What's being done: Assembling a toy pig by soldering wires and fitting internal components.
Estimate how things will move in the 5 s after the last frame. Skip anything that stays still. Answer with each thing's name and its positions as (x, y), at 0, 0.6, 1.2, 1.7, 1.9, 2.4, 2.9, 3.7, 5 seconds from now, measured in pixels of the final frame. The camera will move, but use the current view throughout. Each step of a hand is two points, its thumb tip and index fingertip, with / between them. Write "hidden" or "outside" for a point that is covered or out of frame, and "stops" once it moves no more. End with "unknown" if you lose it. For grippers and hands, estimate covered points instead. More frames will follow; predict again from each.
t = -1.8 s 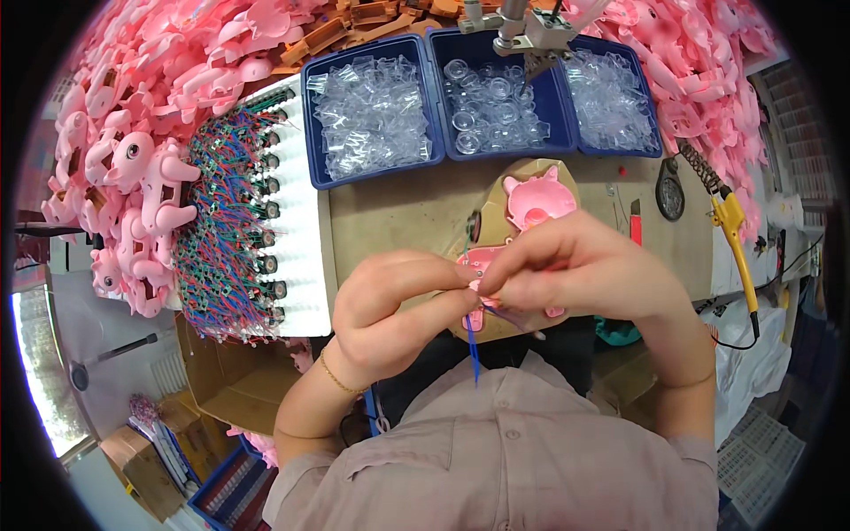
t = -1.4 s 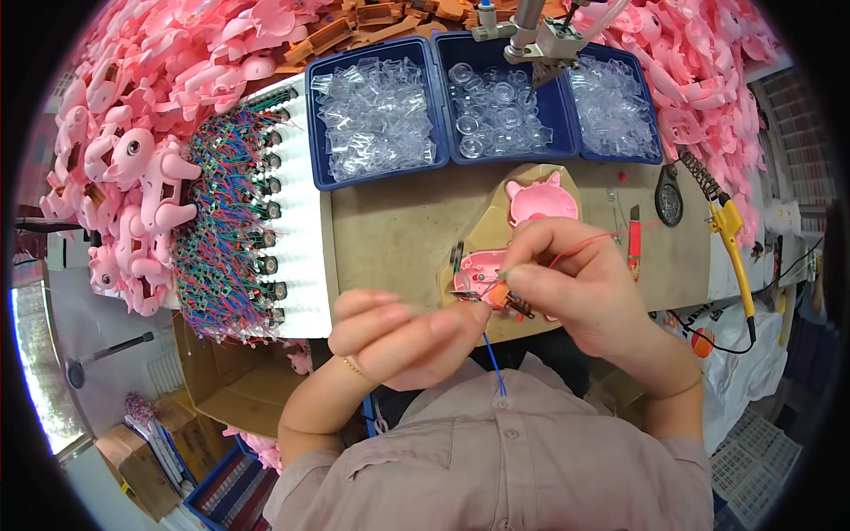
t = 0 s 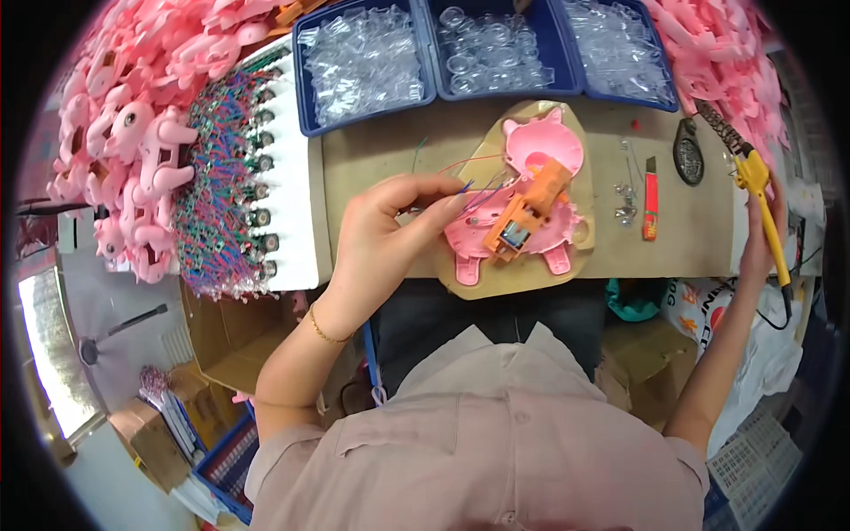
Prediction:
yellow soldering iron: (753, 177) (725, 285) (599, 348) (587, 342) (590, 349) (624, 344) (643, 323) (601, 327) (651, 318)
wire harness with speaker and LEDs: (465, 190) (462, 222) (467, 221) (470, 222) (468, 221) (463, 221) (470, 216) hidden (467, 210)
left hand: (452, 206)/(449, 197) (489, 261)/(492, 256) (498, 258)/(490, 261) (501, 257)/(491, 260) (498, 260)/(490, 260) (496, 258)/(492, 256) (496, 249)/(492, 249) unknown
right hand: (754, 194)/(772, 171) (728, 337)/(753, 282) (583, 394)/(626, 367) (585, 382)/(607, 355) (589, 384)/(587, 331) (643, 377)/(623, 318) (645, 370)/(694, 311) (616, 393)/(653, 336) (642, 385)/(694, 324)

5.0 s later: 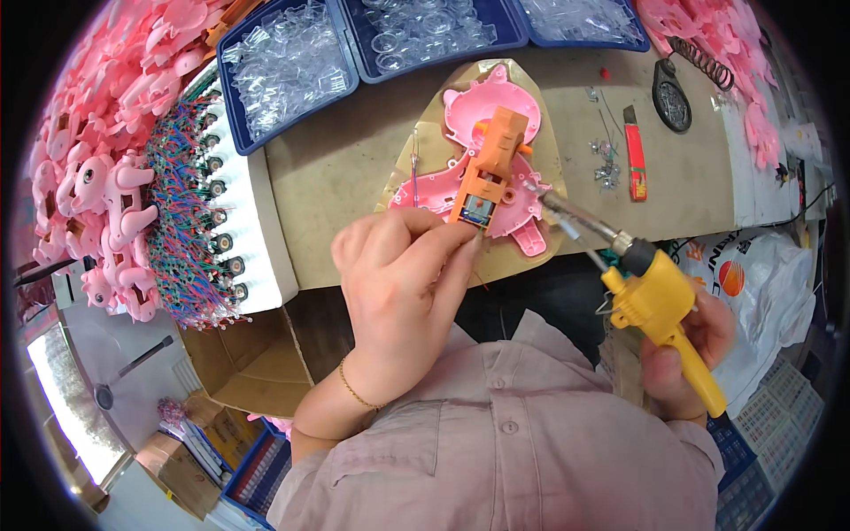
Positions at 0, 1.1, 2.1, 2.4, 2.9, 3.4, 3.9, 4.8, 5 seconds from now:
yellow soldering iron: (653, 295) (604, 323) (724, 233) (718, 215) (658, 279) (622, 277) (622, 289) (755, 117) (746, 119)
orange motor gearbox: (489, 170) (489, 170) (493, 135) (459, 198) (453, 174) (452, 173) (455, 174) (469, 193) (469, 193)
wire harness with speaker and LEDs: (414, 199) (414, 200) hidden hidden hidden hidden hidden (415, 249) (415, 249)
left hand: (465, 249)/(463, 236) (463, 249)/(460, 244) (496, 183)/(500, 166) (418, 197)/(416, 178) (478, 227)/(471, 224) (475, 225)/(471, 221) (476, 223)/(466, 224) (321, 180)/(317, 167) (345, 273)/(343, 267)
right hand: (650, 373)/(705, 296) (623, 360)/(585, 312) (735, 270)/(745, 229) (736, 256)/(741, 217) (668, 377)/(708, 277) (622, 359)/(672, 285) (621, 352)/(646, 271) (763, 136)/(768, 119) (691, 187)/(685, 173)

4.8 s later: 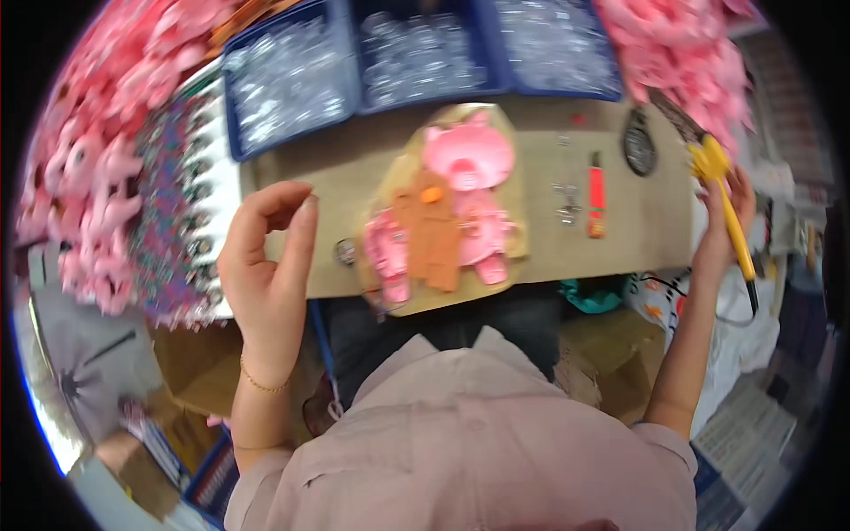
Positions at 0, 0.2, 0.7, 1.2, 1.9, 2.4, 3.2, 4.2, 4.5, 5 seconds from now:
orange motor gearbox: (432, 228) (432, 228) (407, 209) (462, 250) hidden hidden (437, 297) stops
wire harness with speaker and LEDs: (381, 272) (381, 272) (353, 247) (393, 212) (379, 244) (381, 239) (391, 214) (404, 161) (385, 207) (420, 192)
left hand: (303, 209)/(300, 196) (317, 293)/(315, 287) (345, 263)/(332, 247) (384, 266)/(384, 241) (357, 288)/(353, 270) (377, 292)/(373, 256) (368, 292)/(374, 256) (411, 184)/(409, 172) (355, 175)/(366, 178) (407, 199)/(411, 165)
right hand: (719, 181)/(727, 165) (641, 228)/(637, 215) (441, 170)/(433, 162) (511, 244)/(502, 206) (415, 267)/(406, 258) (402, 265)/(403, 251) (467, 200)/(461, 163) (408, 154)/(412, 139) (489, 258)/(492, 246) (501, 228)/(499, 204)

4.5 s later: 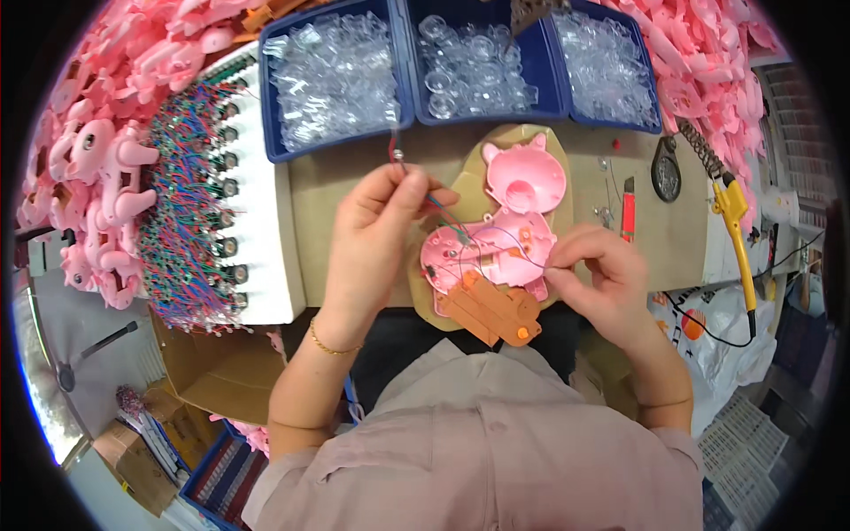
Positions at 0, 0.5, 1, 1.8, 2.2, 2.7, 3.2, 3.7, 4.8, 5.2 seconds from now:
orange motor gearbox: (491, 309) (491, 309) (491, 309) (491, 309) (491, 309) (491, 309) (506, 282) (489, 263) (494, 256) (494, 256)
wire harness with speaker and LEDs: (445, 216) (481, 204) (473, 196) (484, 205) (488, 208) (483, 206) (433, 195) (431, 211) (431, 211) (459, 211)
left hand: (424, 182)/(433, 185) (475, 212)/(482, 178) (472, 216)/(468, 190) (473, 215)/(468, 206) (477, 220)/(467, 208) (472, 221)/(468, 207) (425, 181)/(446, 183) (426, 303)/(440, 275) (423, 249)/(415, 241) (466, 232)/(449, 220)
right hand: (549, 276)/(555, 265) (565, 249)/(565, 227) (537, 232)/(541, 215) (498, 260)/(493, 246) (507, 248)/(502, 235) (501, 265)/(500, 242) (535, 313)/(514, 252) (528, 288)/(491, 229) (555, 242)/(544, 214) (501, 187)/(470, 166)

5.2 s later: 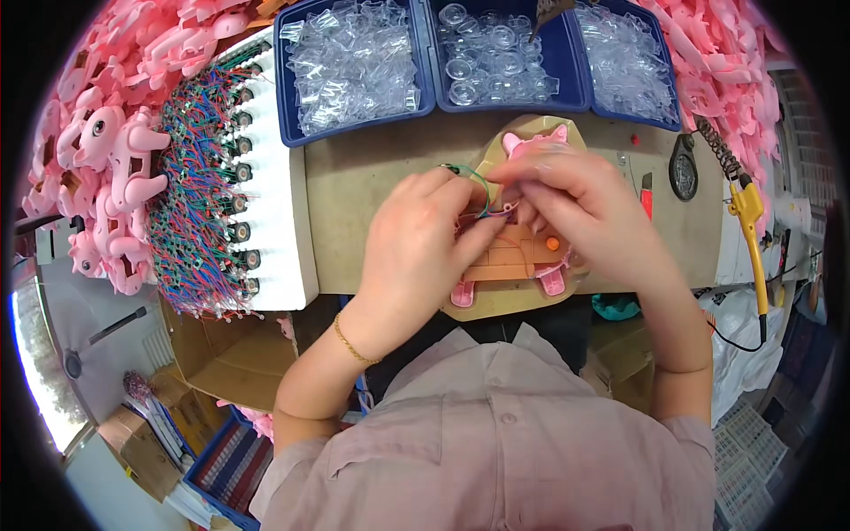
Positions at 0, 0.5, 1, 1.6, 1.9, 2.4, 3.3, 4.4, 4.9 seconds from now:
wire harness with speaker and LEDs: (483, 199) (505, 199) (505, 203) (496, 211) (496, 215) (482, 209) (480, 211) (503, 248) (544, 266)
left hand: (488, 221)/(472, 208) (482, 218)/(476, 215) (485, 217)/(476, 213) (498, 220)/(477, 213) (493, 222)/(469, 216) (461, 228)/(461, 212) (473, 220)/(472, 208) (487, 279)/(503, 253) (542, 273)/(539, 263)
right hand: (526, 176)/(495, 154) (547, 199)/(548, 185) (554, 202)/(554, 181) (572, 187)/(581, 175) (566, 198)/(575, 183) (551, 185)/(563, 178) (556, 190)/(563, 182) (575, 309)/(576, 291) (609, 281)/(608, 258)

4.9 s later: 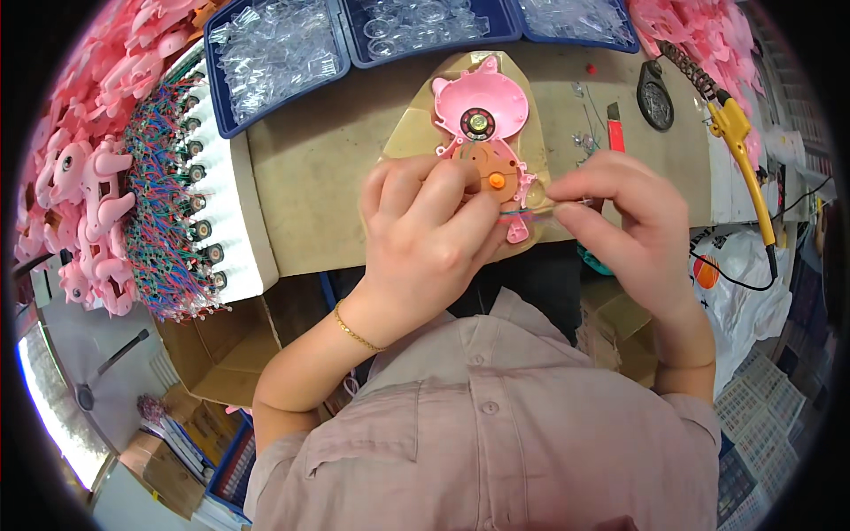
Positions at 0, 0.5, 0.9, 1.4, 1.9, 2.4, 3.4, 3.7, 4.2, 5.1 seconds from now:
wire harness with speaker and LEDs: (498, 212) (458, 195) (455, 190) (442, 196) stops
small clear plastic part: hidden hidden hidden hidden hidden hidden hidden hidden (585, 63) (564, 198)
left hand: (494, 220)/(485, 207) (445, 234)/(452, 206) (449, 233)/(463, 204) (455, 252)/(481, 218) (464, 252)/(490, 216) (464, 244)/(488, 219) (463, 260)/(487, 200) (125, 108)/(129, 98) unknown
right hand: (566, 213)/(557, 184) (570, 213)/(572, 207) (554, 241)/(556, 233) (532, 190)/(524, 173) (538, 193)/(539, 181) (544, 181)/(533, 160) (479, 19)/(466, 9) outside (579, 63)/(577, 57) (566, 219)/(570, 185)

